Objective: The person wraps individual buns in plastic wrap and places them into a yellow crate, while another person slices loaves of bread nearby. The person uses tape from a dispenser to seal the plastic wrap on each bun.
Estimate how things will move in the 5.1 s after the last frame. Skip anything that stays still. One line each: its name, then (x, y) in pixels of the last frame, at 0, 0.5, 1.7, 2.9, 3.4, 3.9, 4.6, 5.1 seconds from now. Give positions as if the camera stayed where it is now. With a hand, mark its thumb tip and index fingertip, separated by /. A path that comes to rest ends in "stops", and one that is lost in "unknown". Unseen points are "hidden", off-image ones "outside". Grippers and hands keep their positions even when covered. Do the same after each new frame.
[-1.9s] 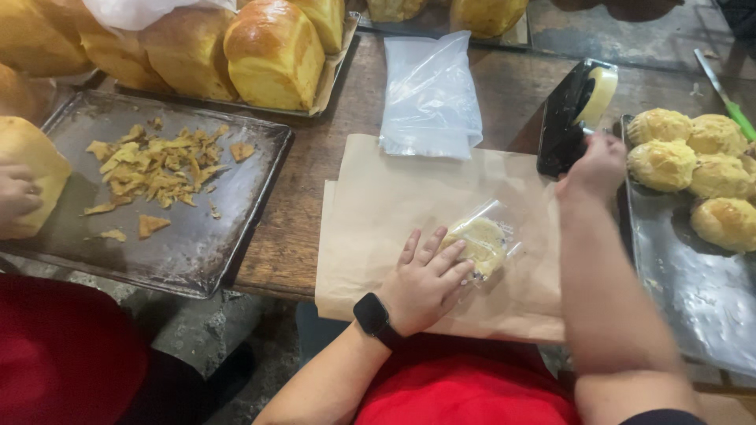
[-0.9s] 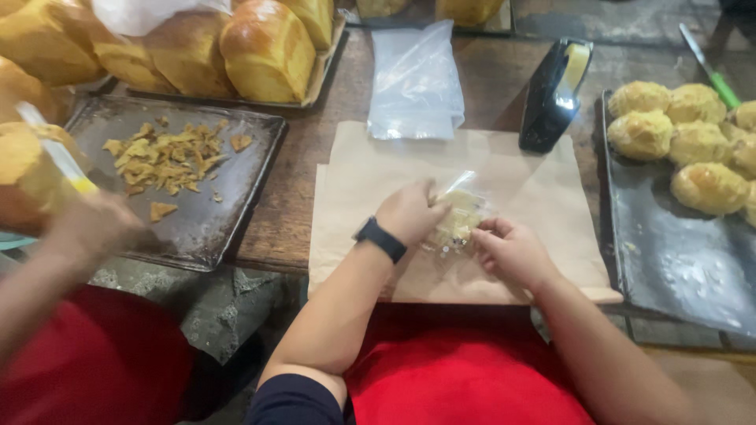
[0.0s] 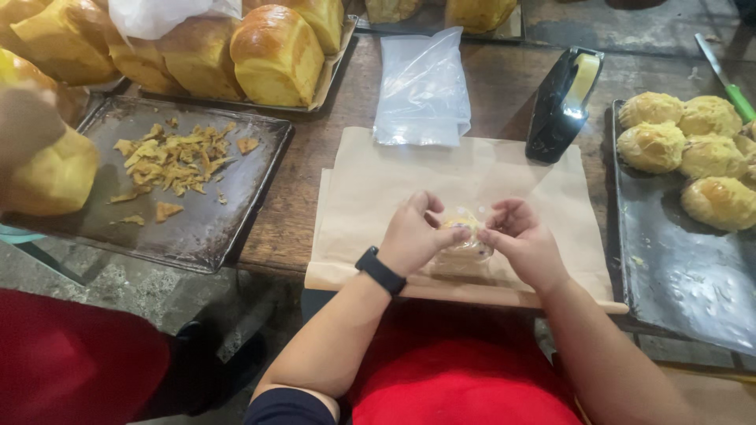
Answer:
bun wrapped in clear plastic: (464, 234) (474, 236) (478, 233) (465, 237) (471, 229) (469, 240) (480, 239) (475, 226)
left hand: (461, 233)/(439, 215) (463, 256)/(467, 229) (465, 260)/(479, 235) (452, 256)/(424, 190) (456, 247)/(451, 220) (468, 242)/(455, 222) (466, 255)/(475, 227) (465, 251)/(473, 233)
right hand: (487, 227)/(494, 215) (501, 221)/(493, 221) (496, 233)/(500, 246) (499, 252)/(500, 233) (493, 247)/(497, 224) (489, 238)/(492, 220) (499, 228)/(494, 228) (575, 92)/(565, 100)

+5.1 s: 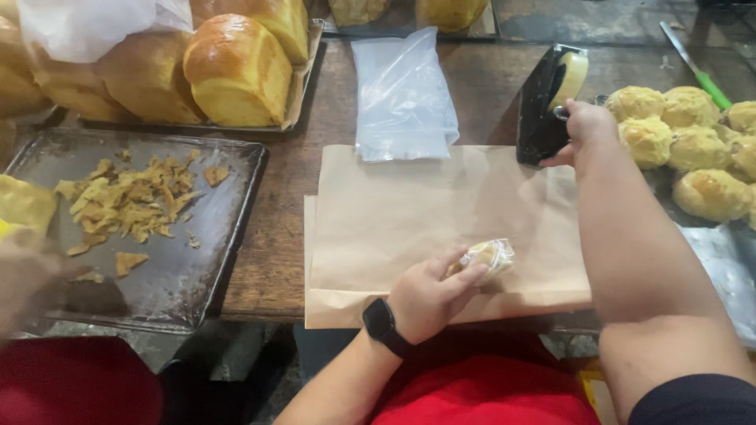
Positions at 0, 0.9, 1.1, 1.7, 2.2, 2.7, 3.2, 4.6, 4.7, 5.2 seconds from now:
bun wrapped in clear plastic: (487, 259) (490, 258) (498, 262) outside outside hidden hidden hidden hidden hidden
brown paper sheets: (449, 231) (449, 231) (449, 231) (449, 231) (449, 231) (486, 258) (437, 258) (412, 297) (412, 300) (481, 328)
black tape dispenser: (550, 104) (550, 104) (550, 104) (550, 104) (550, 104) (550, 104) (552, 109) (578, 110) stops
left hand: (477, 285)/(486, 267) (474, 287)/(474, 267) (486, 292)/(477, 266) (458, 305)/(457, 263) (419, 305)/(410, 274) (399, 368)/(407, 349) (372, 361)/(373, 357) (234, 371)/(245, 363) (222, 378)/(238, 361) (248, 388)/(232, 359)
right hand: (568, 98)/(557, 105) (494, 266)/(515, 280) (508, 277)/(514, 247) outside/(720, 410) outside (692, 294)/(716, 277) (523, 149)/(581, 128) (585, 350)/(584, 356) (574, 358)/(569, 361) (688, 354)/(677, 345)

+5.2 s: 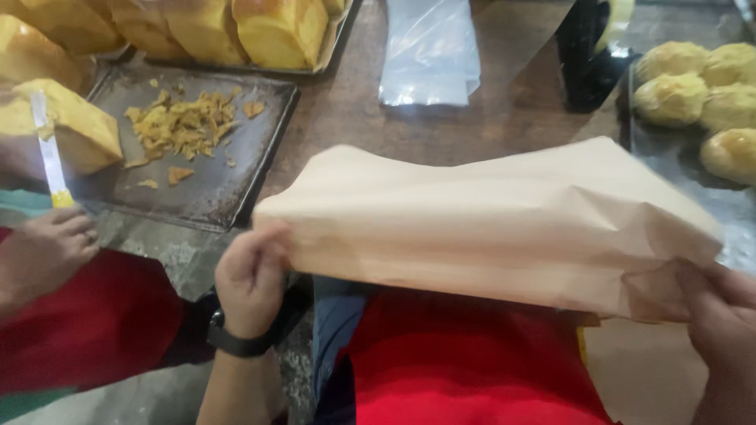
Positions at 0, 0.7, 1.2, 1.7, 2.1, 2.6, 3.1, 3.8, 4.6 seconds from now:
brown paper sheets: (478, 230) (481, 238) (456, 219) (439, 231) (434, 228) (526, 190) (604, 37) (533, 73) (442, 116)
left hand: (282, 246)/(271, 223) (319, 291)/(320, 282) (323, 259)/(303, 242) (515, 180)/(502, 137) (503, 178)/(490, 151) (545, 97)/(542, 76) outside outside (340, 139)/(326, 129)
right hand: (677, 274)/(671, 270) (658, 327)/(653, 322) (590, 280)/(612, 282) (586, 292)/(594, 249) (554, 214)/(544, 213) (667, 142)/(657, 118) outside (669, 68)/(662, 51) (530, 237)/(511, 190)

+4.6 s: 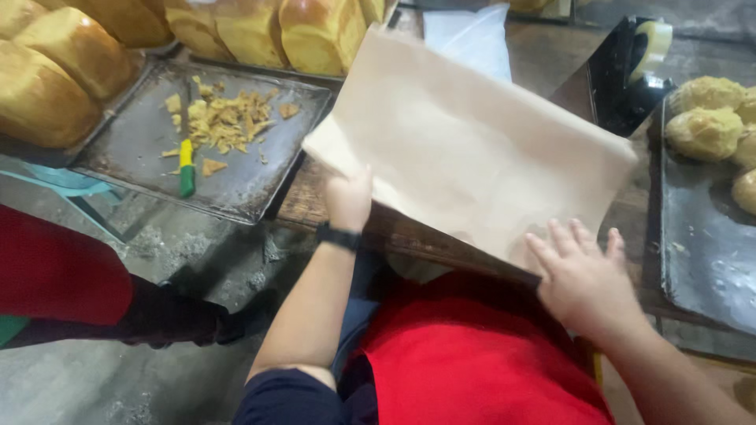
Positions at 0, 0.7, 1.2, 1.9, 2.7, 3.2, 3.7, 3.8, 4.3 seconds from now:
brown paper sheets: (470, 153) (504, 219) (509, 224) (510, 208) (497, 193) (505, 195) (499, 176) stops
black tape dispenser: (628, 77) (628, 77) (628, 77) (628, 77) (628, 77) (628, 77) (628, 77) (634, 71) (613, 85)
left hand: (366, 166)/(352, 156) (388, 252)/(352, 227) (482, 178)/(485, 145) (462, 150)/(464, 127) (402, 112)/(382, 122) (478, 177)/(474, 140) (464, 139)/(463, 120) (464, 128)/(464, 118) (466, 118)/(463, 107)
right hand: (551, 283)/(534, 232) (508, 247)/(516, 204) (524, 254)/(527, 209) (530, 151)/(539, 154) (518, 140)/(525, 141) (501, 160)/(515, 131) (620, 115)/(701, 104) (614, 105)/(691, 92) (615, 106)/(660, 92)

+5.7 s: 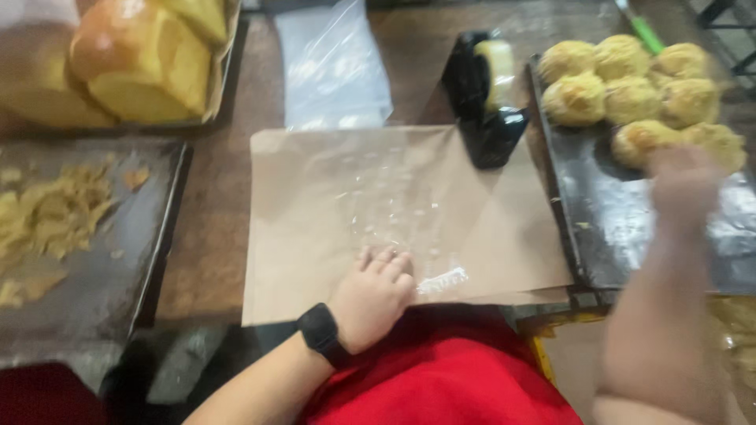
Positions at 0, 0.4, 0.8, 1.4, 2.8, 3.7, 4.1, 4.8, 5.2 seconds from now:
cheese-topped bun: (646, 144) (637, 139) (500, 172) (391, 246) (386, 259) (414, 262) (410, 259) (456, 274) (483, 269)
clear printed plastic wrap sheet: (399, 218) (408, 226) (407, 234) (408, 227) (405, 237) (433, 240) (433, 239) (468, 257) (488, 252)
left hand: (404, 292)/(405, 278) (405, 315)/(423, 295) (403, 329)/(420, 309) (413, 224)/(399, 219) (425, 297)/(426, 249) (417, 281)/(418, 258) (414, 281)/(420, 256) (422, 288)/(425, 260) (476, 241)/(462, 225)
right hand: (643, 157)/(644, 162) (677, 115)/(651, 114) (536, 181)/(563, 145) (438, 233)/(429, 216) (426, 232)/(422, 224) (540, 86)/(533, 96) (538, 115)/(536, 121) (483, 267)/(519, 276) (519, 259)/(518, 259)

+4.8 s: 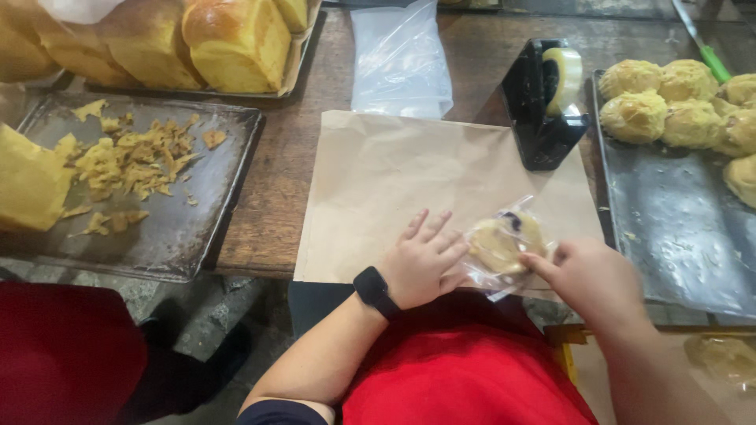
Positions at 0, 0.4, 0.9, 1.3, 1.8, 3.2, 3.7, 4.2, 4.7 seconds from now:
cheese-topped bun: (506, 244) (524, 243) (489, 236) (470, 247) (470, 255) (467, 261) (476, 265) (477, 239) (473, 234)
clear printed plastic wrap sheet: (506, 248) (525, 246) (489, 241) (470, 250) (470, 258) (462, 275) (469, 284) (476, 252) (470, 250)
left hand: (462, 268)/(467, 242) (517, 232)/(503, 217) (463, 263)/(467, 228) (471, 275)/(474, 245) (463, 286)/(453, 260) (463, 260)/(446, 244) (464, 256)/(477, 244) (466, 261)/(473, 241) (465, 260)/(469, 239)
right hand: (520, 257)/(555, 272) (556, 257)/(553, 259) (501, 272)/(511, 238) (484, 270)/(483, 252) (475, 282)/(482, 217) (481, 264)/(481, 253) (485, 248)/(485, 247) (580, 148)/(576, 146) (571, 128)/(569, 128)

